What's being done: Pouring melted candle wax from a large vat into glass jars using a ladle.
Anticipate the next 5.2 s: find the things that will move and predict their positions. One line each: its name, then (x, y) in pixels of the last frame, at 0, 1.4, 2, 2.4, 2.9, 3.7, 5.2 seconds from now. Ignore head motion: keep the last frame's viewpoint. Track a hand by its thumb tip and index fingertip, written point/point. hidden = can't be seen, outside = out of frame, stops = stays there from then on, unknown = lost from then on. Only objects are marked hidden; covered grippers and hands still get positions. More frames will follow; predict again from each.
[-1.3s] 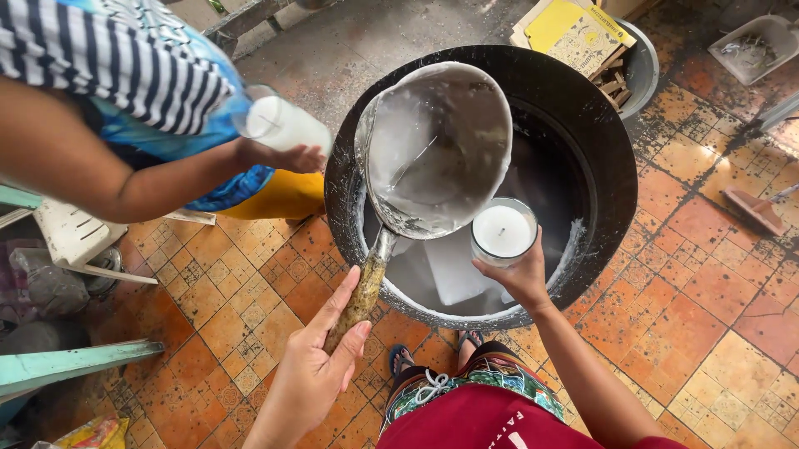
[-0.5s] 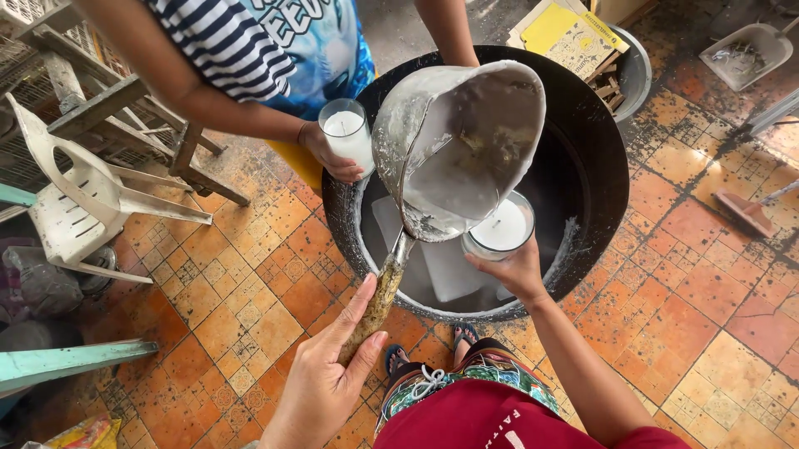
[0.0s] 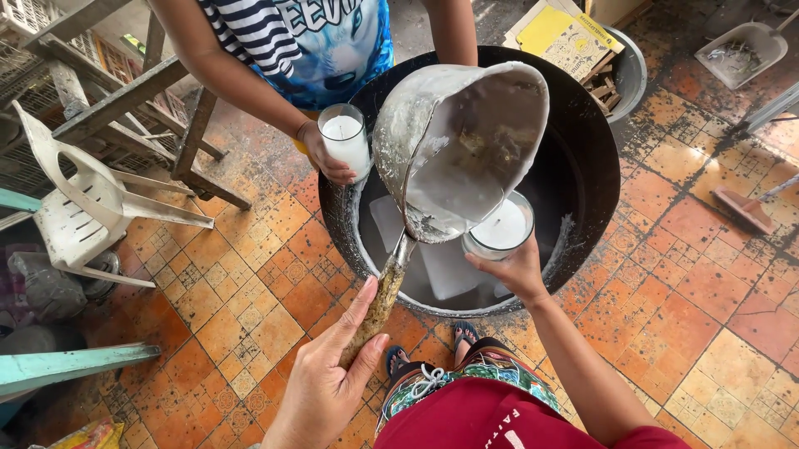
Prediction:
metal ladle with wooden handle: (457, 160) (489, 151) (429, 187) (440, 231) (443, 226) (450, 227) (227, 338)
glass jar of white wax: (499, 228) (524, 237) (522, 256) (518, 254) (515, 251) (518, 253) (394, 328)
left hand: (384, 343)/(369, 284) (400, 332)/(392, 274) (396, 270)/(390, 249) (404, 299)/(401, 276) (407, 301)/(406, 274) (406, 301)/(410, 271) outside
right hand: (469, 257)/(507, 203) (493, 262)/(532, 211) (494, 280)/(527, 240) (490, 279)/(524, 239) (491, 277)/(527, 235) (493, 275)/(521, 236) (379, 366)/(397, 302)

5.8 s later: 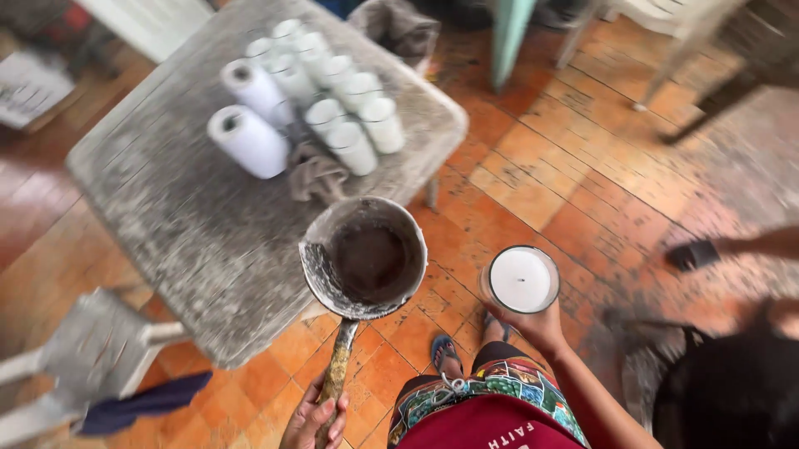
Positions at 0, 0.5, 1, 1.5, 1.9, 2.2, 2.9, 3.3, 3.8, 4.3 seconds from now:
metal ladle with wooden handle: (363, 262) (330, 268) (300, 273) (275, 277) (278, 272) (279, 269) (278, 270) (278, 270) (283, 267) (276, 265)
glass jar of white wax: (521, 281) (377, 194) (372, 169) (373, 164) (372, 162) (368, 160) (356, 150) (350, 143) (345, 141) (342, 138)
glass jar of white wax: (352, 147) (352, 147) (352, 147) (352, 147) (352, 147) (352, 142) (341, 131) (337, 123) (334, 117) (330, 117)
glass jar of white wax: (328, 122) (328, 122) (328, 122) (328, 122) (328, 122) (328, 122) (320, 108) (315, 103) (312, 99) (310, 96)
right hand: (492, 305)/(528, 262) (374, 220)/(387, 179) (369, 195)/(382, 158) (368, 189)/(382, 155) (367, 188)/(381, 153) (363, 187)/(377, 152) (349, 177)/(370, 140) (342, 170)/(366, 135) (337, 166)/(364, 134) (334, 165)/(359, 130)

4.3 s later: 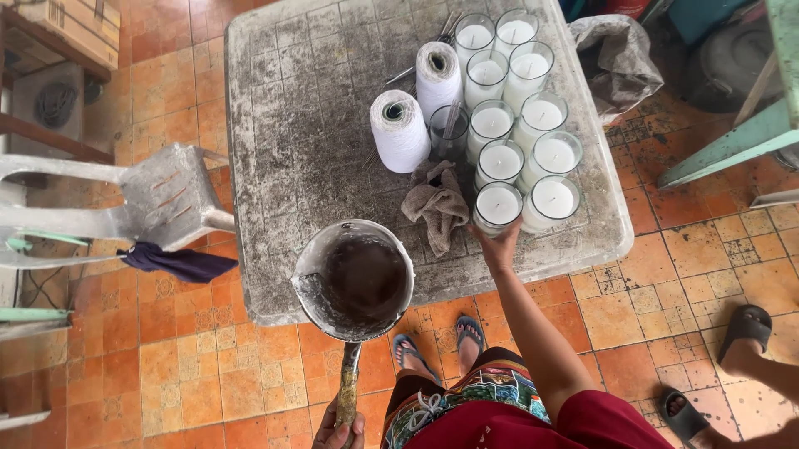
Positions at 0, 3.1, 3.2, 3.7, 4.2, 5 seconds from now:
metal ladle with wooden handle: (353, 283) (524, 279) (604, 359) outside outside outside
left hand: (345, 424)/(345, 393) (427, 357)/(432, 328) (451, 400)/(473, 372) outside outside outside
right hand: (469, 224)/(518, 203) outside outside outside outside outside

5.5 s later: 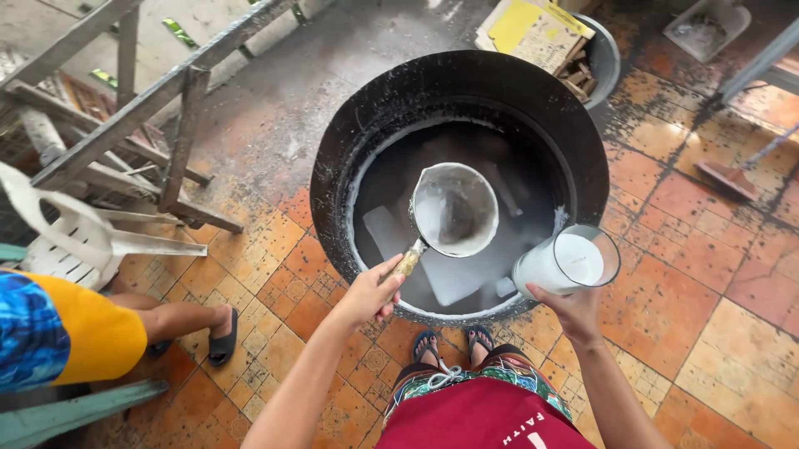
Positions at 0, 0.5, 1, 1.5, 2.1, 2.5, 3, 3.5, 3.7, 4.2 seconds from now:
metal ladle with wooden handle: (452, 212) (418, 182) (409, 178) (418, 184) (424, 183) (429, 188) (437, 197) (443, 200) (446, 200) (452, 199)
glass jar of white wax: (566, 263) (519, 245) (490, 247) (483, 246) (482, 247) (484, 250) (485, 255) (487, 258) stops
left hand: (399, 277)/(401, 258) (356, 342)/(343, 285) (346, 374)/(332, 308) (359, 381)/(340, 319) (363, 385)/(341, 326) (365, 393)/(344, 333) (368, 403)/(347, 342) (370, 405)/(352, 348) stops
right hand: (529, 292)/(567, 247) (492, 275)/(534, 224) (466, 278)/(502, 222) (456, 281)/(488, 223) (455, 283)/(485, 227) (456, 286)/(485, 229) (457, 291)/(488, 234) (459, 292)/(492, 232) stops

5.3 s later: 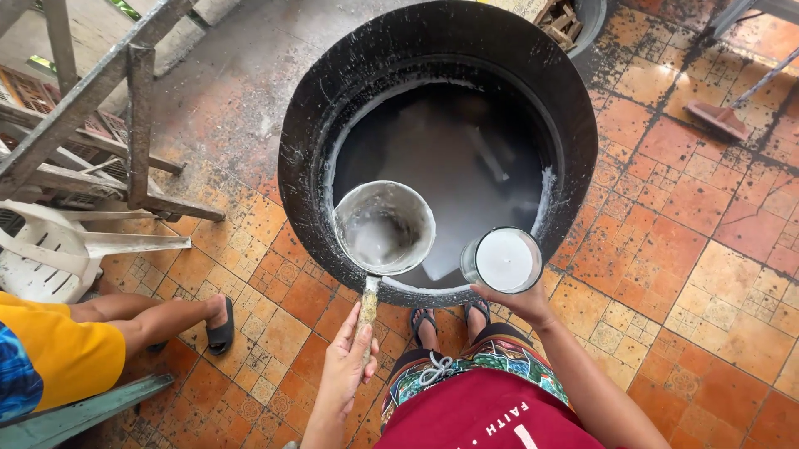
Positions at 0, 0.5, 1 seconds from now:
right hand: (478, 289)/(509, 240) (470, 280)/(499, 226) (464, 268)/(502, 215)

